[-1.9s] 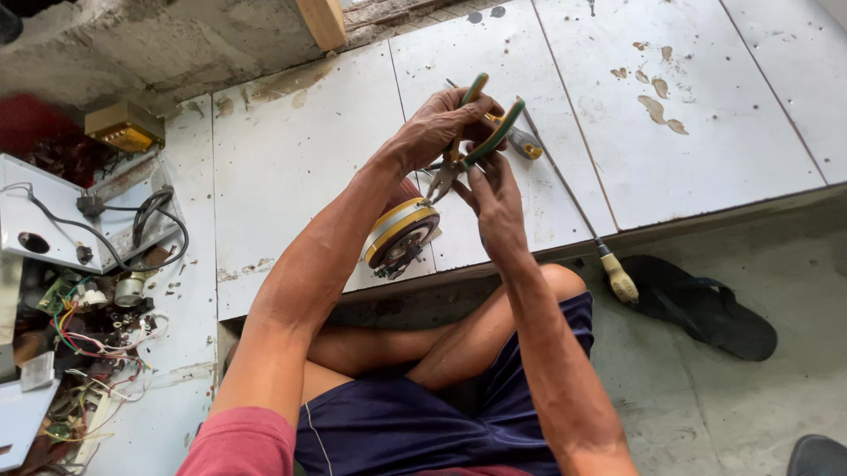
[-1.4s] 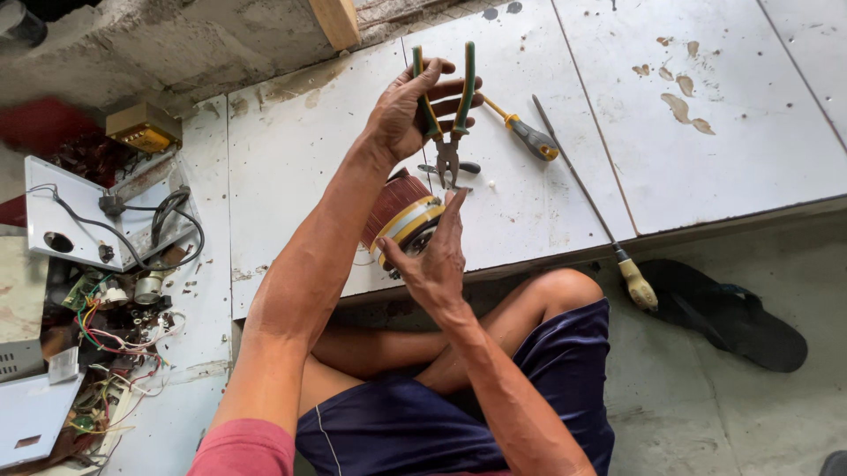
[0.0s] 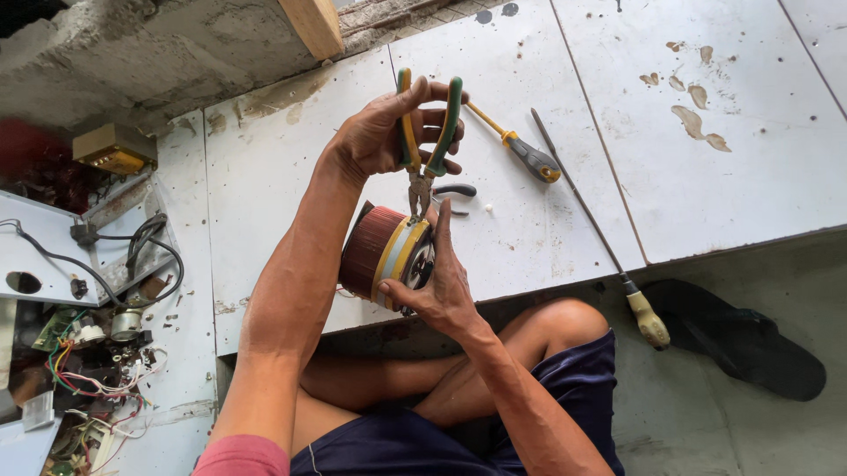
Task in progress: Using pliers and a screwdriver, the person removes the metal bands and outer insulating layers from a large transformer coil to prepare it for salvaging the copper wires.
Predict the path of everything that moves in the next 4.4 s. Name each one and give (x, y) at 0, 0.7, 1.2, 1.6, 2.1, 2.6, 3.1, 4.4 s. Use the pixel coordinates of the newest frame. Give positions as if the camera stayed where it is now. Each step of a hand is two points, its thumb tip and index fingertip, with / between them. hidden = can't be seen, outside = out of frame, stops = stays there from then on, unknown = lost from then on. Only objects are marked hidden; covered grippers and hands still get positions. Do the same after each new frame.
green and yellow handled pliers: (425, 152) (414, 150) (408, 144) (418, 156) (422, 160) (419, 161) (415, 163) (331, 165)
left hand: (424, 83)/(464, 100) (422, 96)/(435, 102) (410, 98)/(416, 84) (423, 106)/(440, 102) (431, 102)/(459, 98) (424, 108)/(460, 94) (422, 82)/(466, 104) (296, 94)/(330, 102)
right hand: (383, 282)/(451, 197) (380, 282)/(450, 200) (384, 284)/(445, 201) (383, 282)/(441, 203) (385, 282)/(439, 204) (385, 283)/(441, 203) (380, 283)/(434, 203) (456, 199)/(475, 150)

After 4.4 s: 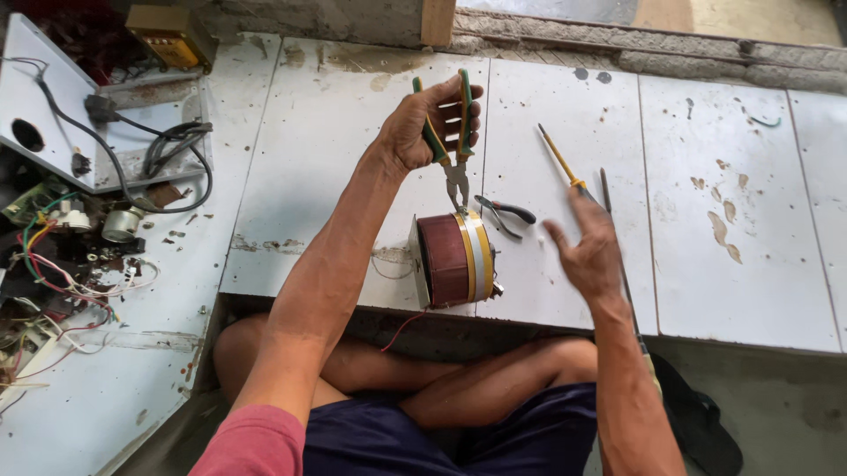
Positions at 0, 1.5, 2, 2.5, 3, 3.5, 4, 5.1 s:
green and yellow handled pliers: (453, 151) (452, 156) (452, 155) (454, 154) (452, 157) (451, 157) (449, 157) (413, 153)
yellow and grey screwdriver: (577, 186) (538, 270) (531, 254) (527, 247) (509, 253) (518, 247) (534, 248) (626, 413)
left hand: (460, 75)/(478, 94) (462, 74)/(475, 101) (459, 75)/(472, 102) (459, 75)/(472, 102) (456, 75)/(468, 102) (457, 73)/(467, 103) (447, 77)/(464, 102) (394, 83)/(410, 100)
right hand: (543, 224)/(570, 187) (551, 306)/(555, 280) (533, 296)/(543, 268) (533, 280)/(547, 262) (502, 273)/(521, 277) (507, 293)/(496, 223) (524, 271)/(554, 263) (649, 459)/(648, 400)

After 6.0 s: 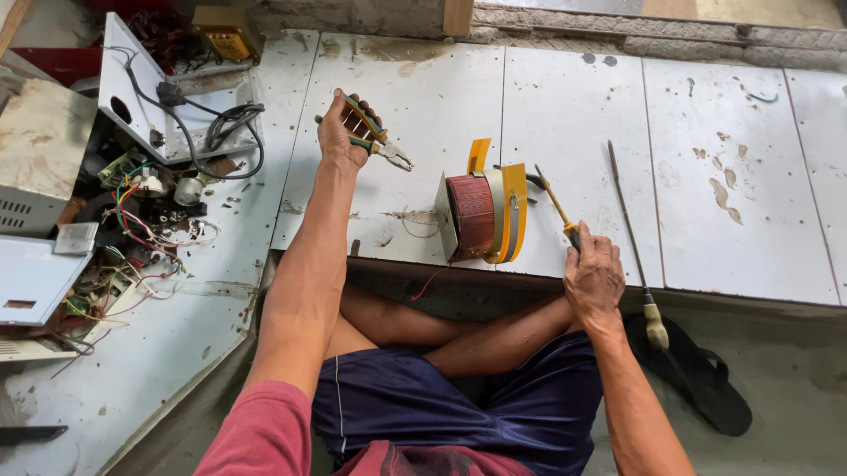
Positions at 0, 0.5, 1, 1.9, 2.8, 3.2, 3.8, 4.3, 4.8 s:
green and yellow handled pliers: (372, 141) (316, 146) (140, 130) (342, 204) (376, 201) stops
yellow insulating strip: (515, 212) (515, 212) (515, 212) (511, 212) (509, 215) (504, 214) (498, 218) (505, 234) (518, 231)
thin silver metal band: (513, 225) (513, 225) (513, 225) (512, 217) (508, 227) (500, 224) (494, 228) (500, 243) (509, 238)
left hand: (340, 88)/(358, 98) (280, 106)/(291, 107) (75, 95)/(87, 91) (279, 162)/(305, 160) (359, 163)/(327, 157) (491, 178)/(492, 164) (492, 178)/(487, 167) stops
right hand: (572, 250)/(584, 222) (567, 241)/(579, 213) (565, 242)/(579, 215) (509, 236)/(522, 210) (498, 262)/(492, 261) (491, 260)/(488, 264) (491, 265)/(486, 272) (496, 283)/(490, 292) (495, 288)/(492, 285)

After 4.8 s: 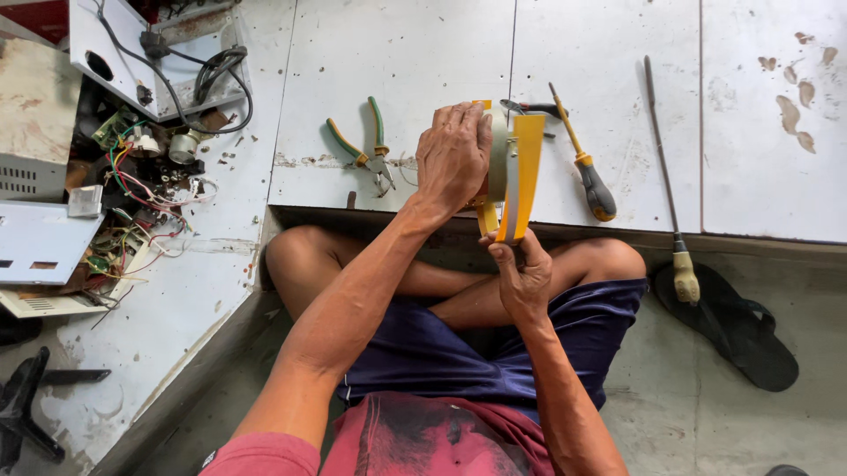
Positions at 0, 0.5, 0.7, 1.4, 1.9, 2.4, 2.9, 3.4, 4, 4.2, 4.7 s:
copper transformer coil: (476, 161) (476, 163) (473, 162) (476, 163) (477, 164) (479, 162) (482, 161) (476, 163) (477, 160) (473, 161) (460, 138)
yellow insulating strip: (524, 176) (503, 153) (504, 146) (523, 150) (523, 153) (516, 152) (517, 153) (515, 153) (514, 156) (506, 153) (467, 126)
thin silver metal band: (512, 184) (495, 157) (499, 147) (518, 153) (519, 154) (512, 152) (515, 151) (511, 152) (503, 153) (494, 150) (462, 118)
grey-green insulating strip: (499, 156) (499, 155) (499, 155) (499, 154) (499, 156) (499, 148) (503, 148) (497, 153) (492, 152) (487, 139) (472, 104)
left hand: (487, 117)/(483, 107) (484, 123)/(482, 110) (487, 118)/(484, 109) (494, 122)/(485, 109) (481, 206)/(492, 116) (481, 208)/(488, 118) (471, 202)/(488, 116) (469, 215)/(490, 115) (533, 226)/(439, 160) (525, 213)/(437, 150) (454, 162)/(419, 86)
right hand: (494, 242)/(491, 239) (494, 229)/(480, 226) (492, 217)/(478, 219) (501, 225)/(485, 227) (503, 225)/(475, 228) (500, 201)/(477, 219) (502, 200)/(481, 220) (496, 215)/(475, 225) (529, 169)/(525, 144) (521, 171)/(520, 152) (442, 200)/(478, 174)

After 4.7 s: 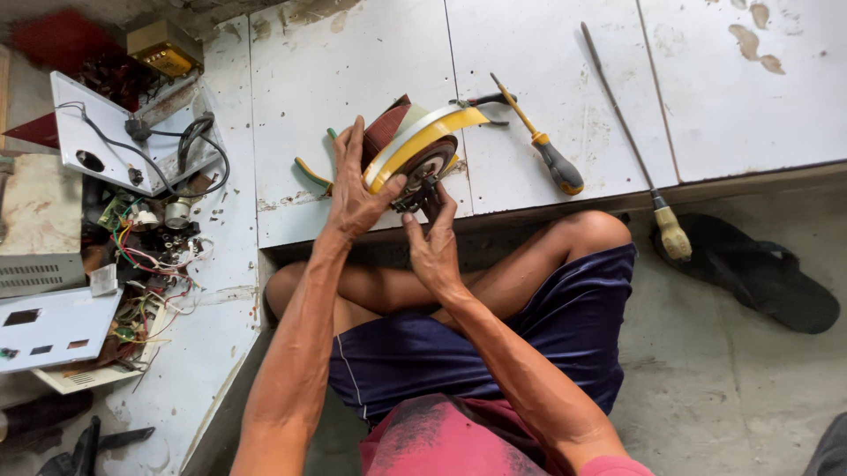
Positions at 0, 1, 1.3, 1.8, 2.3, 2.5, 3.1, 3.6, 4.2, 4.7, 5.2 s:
yellow insulating strip: (418, 139) (360, 161) (366, 156) (394, 154) (390, 155) (391, 171) (400, 159) (407, 161) (419, 235) (295, 249) (330, 317)
thin silver metal band: (410, 132) (344, 158) (352, 148) (384, 146) (378, 146) (380, 160) (384, 150) (388, 155) (377, 151) (399, 148) (401, 144)
grey-green insulating strip: (412, 119) (420, 147) stops
left hand: (406, 177)/(358, 114) (324, 194)/(332, 180) (330, 183)/(329, 160) (369, 175)/(322, 135) (340, 191)/(330, 163) (340, 204)/(334, 182) (382, 209)/(346, 179) (370, 218)/(349, 183) (340, 190)/(314, 143) (411, 179)/(378, 108) (409, 176)/(378, 110)
right hand: (407, 215)/(437, 181) (475, 154)/(473, 158) (473, 167)/(468, 167) (454, 166)/(445, 149) (460, 151)/(459, 165) (460, 151)/(458, 161) (472, 154)/(469, 142) (371, 192)/(369, 206) (362, 256)/(344, 235) (311, 264)/(310, 268) (327, 323)/(333, 331)

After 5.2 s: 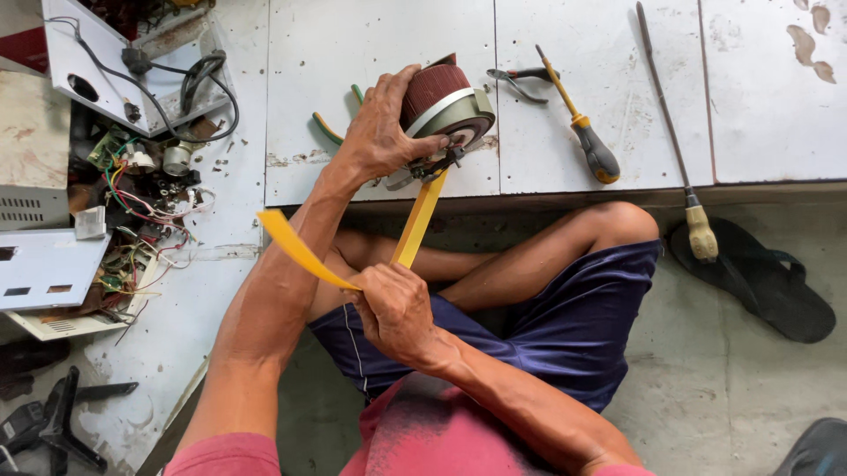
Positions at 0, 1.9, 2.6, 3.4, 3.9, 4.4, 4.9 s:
copper transformer coil: (445, 114) (435, 124) (430, 108) (414, 82) (414, 77) (417, 81) (412, 75)
yellow insulating strip: (347, 283) hidden (113, 136) (280, 100) stops
thin silver metal band: (439, 107) (430, 123) (416, 80) (405, 13) (409, 6) (410, 11) (403, 7)
grey-green insulating strip: (453, 115) (441, 130) (432, 99) (544, 126) (512, 98) (511, 118) (546, 134)
right hand: (354, 288)/(357, 296) (536, 223)/(524, 211) (458, 111)/(468, 81) (566, 82)/(569, 84) (519, 112)/(524, 75) (506, 133)/(513, 124) (565, 158)/(566, 143)

